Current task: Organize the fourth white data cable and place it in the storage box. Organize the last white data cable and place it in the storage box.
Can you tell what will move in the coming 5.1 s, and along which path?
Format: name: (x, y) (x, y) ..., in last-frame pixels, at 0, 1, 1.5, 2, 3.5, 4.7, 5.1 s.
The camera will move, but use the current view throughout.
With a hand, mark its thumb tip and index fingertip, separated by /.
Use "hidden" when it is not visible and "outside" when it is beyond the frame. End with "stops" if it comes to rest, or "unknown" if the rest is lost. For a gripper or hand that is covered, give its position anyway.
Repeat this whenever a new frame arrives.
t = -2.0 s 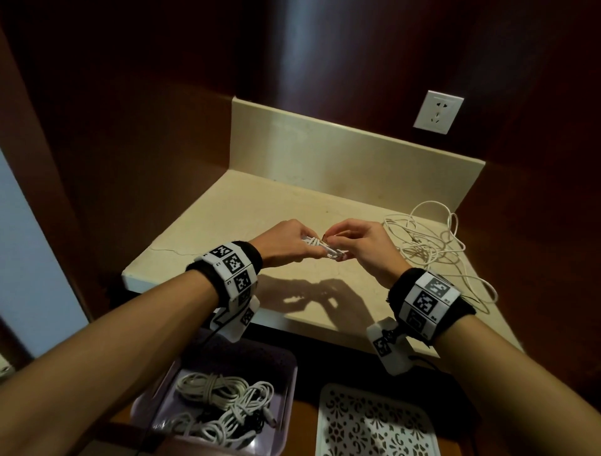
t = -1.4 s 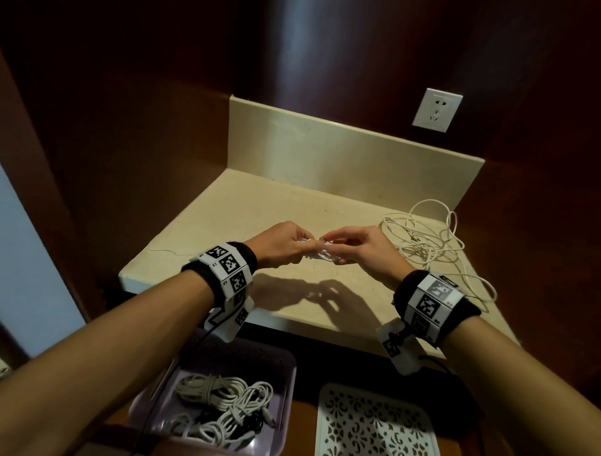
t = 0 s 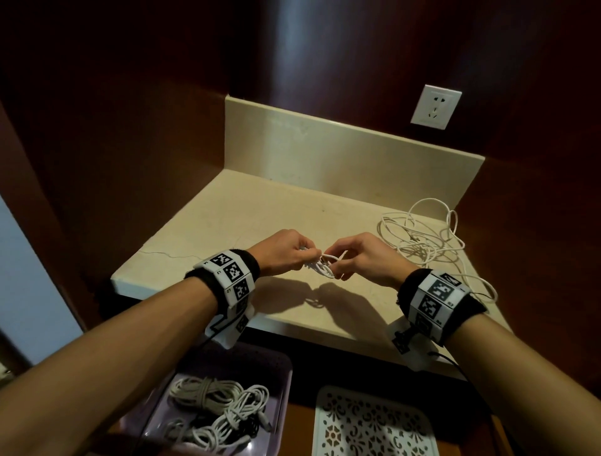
bundled white data cable: (321, 262) (310, 240) (318, 247) (288, 259) (182, 375) (169, 411) hidden
left hand: (318, 252)/(316, 267) (300, 231)/(298, 246) (317, 238)/(315, 244) (297, 256)/(288, 243) (197, 321)/(198, 305) (203, 315)/(205, 297) (255, 293)/(257, 275)
right hand: (331, 268)/(322, 261) (332, 239)/(335, 237) (318, 249)/(316, 243) (302, 260)/(300, 251) (221, 358)/(228, 362) (242, 329)/(251, 318) (307, 308)/(316, 295)

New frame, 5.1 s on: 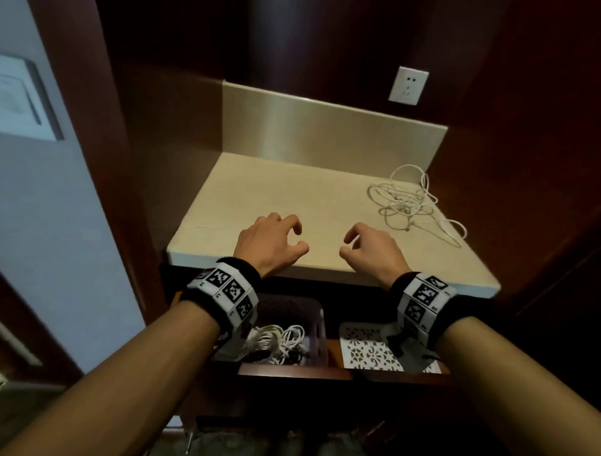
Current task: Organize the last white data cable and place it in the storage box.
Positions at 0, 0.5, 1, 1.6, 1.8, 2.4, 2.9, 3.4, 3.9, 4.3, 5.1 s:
long tangled white data cable: (408, 202) (408, 202) (408, 202) (408, 202) (408, 202) (405, 193) (396, 202) (386, 200) (378, 204) (379, 200) (371, 208)
left hand: (304, 242)/(300, 230) (347, 211)/(341, 203) (380, 198)/(372, 192) (399, 202)/(389, 196) (401, 201)/(391, 195) (401, 201)/(399, 197) (387, 196)/(380, 201) (363, 177)/(359, 180) (362, 173)/(360, 178) (362, 194)/(360, 196) (364, 208)/(361, 197)
right hand: (342, 250)/(345, 241) (380, 226)/(381, 219) (405, 215)/(404, 210) (436, 227)/(429, 218) (417, 222)/(410, 205) (404, 202)/(403, 203) (408, 209)/(408, 217) (397, 178)/(397, 181) (404, 213)/(402, 217) (412, 204)/(406, 211) (391, 194)/(389, 199)

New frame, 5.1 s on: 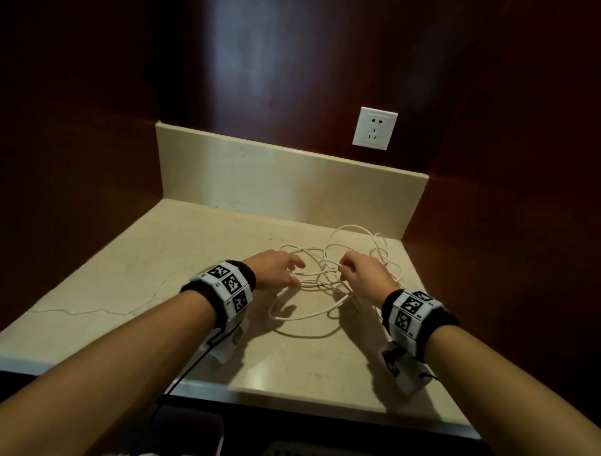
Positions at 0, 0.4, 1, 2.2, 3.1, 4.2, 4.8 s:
long tangled white data cable: (326, 275) (326, 285) (309, 290) (297, 270) (285, 275) (258, 274) (267, 279)
left hand: (299, 283)/(303, 266) (293, 280)/(292, 280) (284, 258)/(286, 264) (207, 218)/(217, 225) (263, 220)/(265, 222) (225, 226)/(239, 211) (217, 228)/(221, 226)
right hand: (341, 265)/(340, 270) (344, 258)/(340, 260) (321, 260)/(310, 257) (358, 256)/(355, 265) (295, 263)/(293, 272) (273, 240)/(271, 248) (277, 273)/(274, 288)

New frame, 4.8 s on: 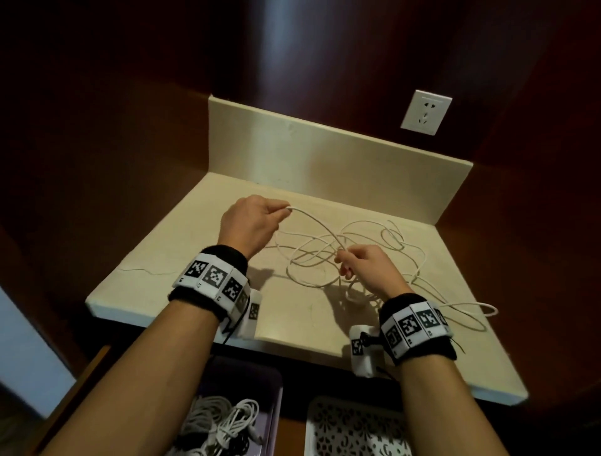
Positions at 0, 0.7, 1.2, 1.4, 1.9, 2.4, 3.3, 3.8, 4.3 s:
long tangled white data cable: (333, 254) (331, 255) (335, 259) (338, 261) (342, 270) (338, 265) (331, 270) (335, 273) (339, 271)
left hand: (290, 204)/(289, 203) (303, 214)/(302, 215) (319, 225)/(323, 214) (335, 235)/(334, 237) (296, 206)/(295, 212) (341, 253)/(340, 239) (286, 216)/(299, 206) (329, 199)/(329, 207) (315, 219)/(329, 200)
right hand: (337, 250)/(333, 263) (332, 256)/(327, 255) (349, 248)/(340, 239) (348, 245)/(337, 243) (370, 277)/(360, 281) (354, 239)/(345, 243) (375, 236)/(382, 263) (353, 262)/(364, 262) (363, 252)/(360, 256)

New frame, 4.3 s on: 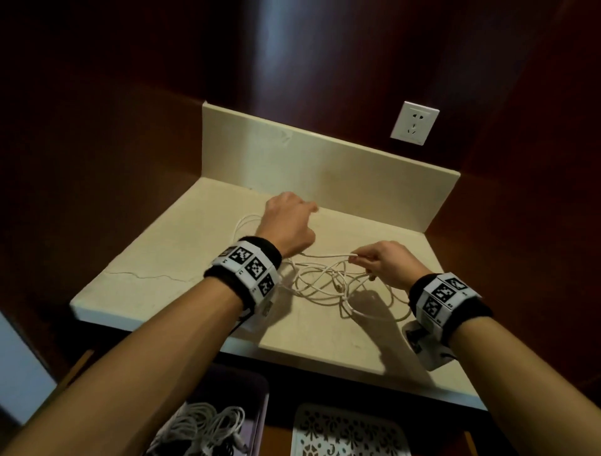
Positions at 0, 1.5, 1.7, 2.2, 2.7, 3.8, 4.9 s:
long tangled white data cable: (327, 276) (322, 278) (314, 274) (311, 274) (308, 272) (313, 272) (294, 268)
left hand: (303, 225)/(317, 206) (313, 198)/(314, 198) (295, 188)/(297, 193) (281, 220)/(300, 193) (302, 213)/(301, 215) (299, 214)/(303, 223) (295, 181)/(296, 186)
right hand: (351, 258)/(348, 261) (353, 270)/(351, 267) (347, 268)/(351, 271) (329, 260)/(328, 260) (348, 278)/(343, 272) (349, 256)/(343, 256) (335, 261)/(326, 270)

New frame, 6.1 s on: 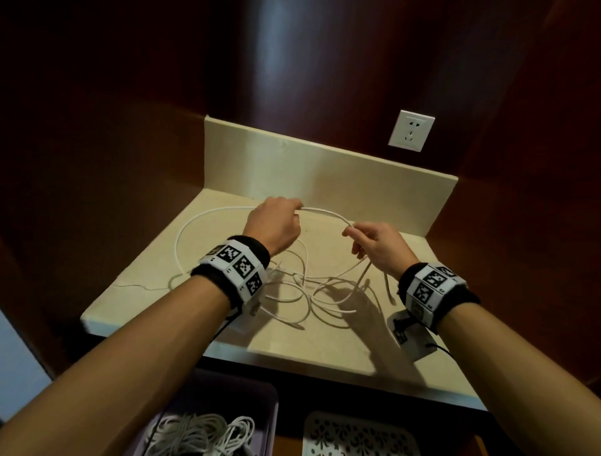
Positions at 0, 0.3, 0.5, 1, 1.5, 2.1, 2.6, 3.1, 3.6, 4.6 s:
left hand: (297, 210)/(302, 202) (315, 219)/(312, 223) (300, 207)/(297, 212) (323, 204)/(323, 205) (305, 222)/(308, 221) (296, 241)/(299, 234) (311, 257)/(321, 247) (314, 253)/(312, 254) (319, 246)/(316, 248) (293, 226)/(295, 224)
right hand: (347, 227)/(342, 238) (338, 250)/(332, 254) (357, 267)/(353, 271) (353, 220)/(350, 226) (352, 242)/(345, 248) (342, 246)/(328, 258) (360, 237)/(342, 255) (373, 241)/(357, 252) (335, 262)/(331, 254) (340, 238)/(334, 251)

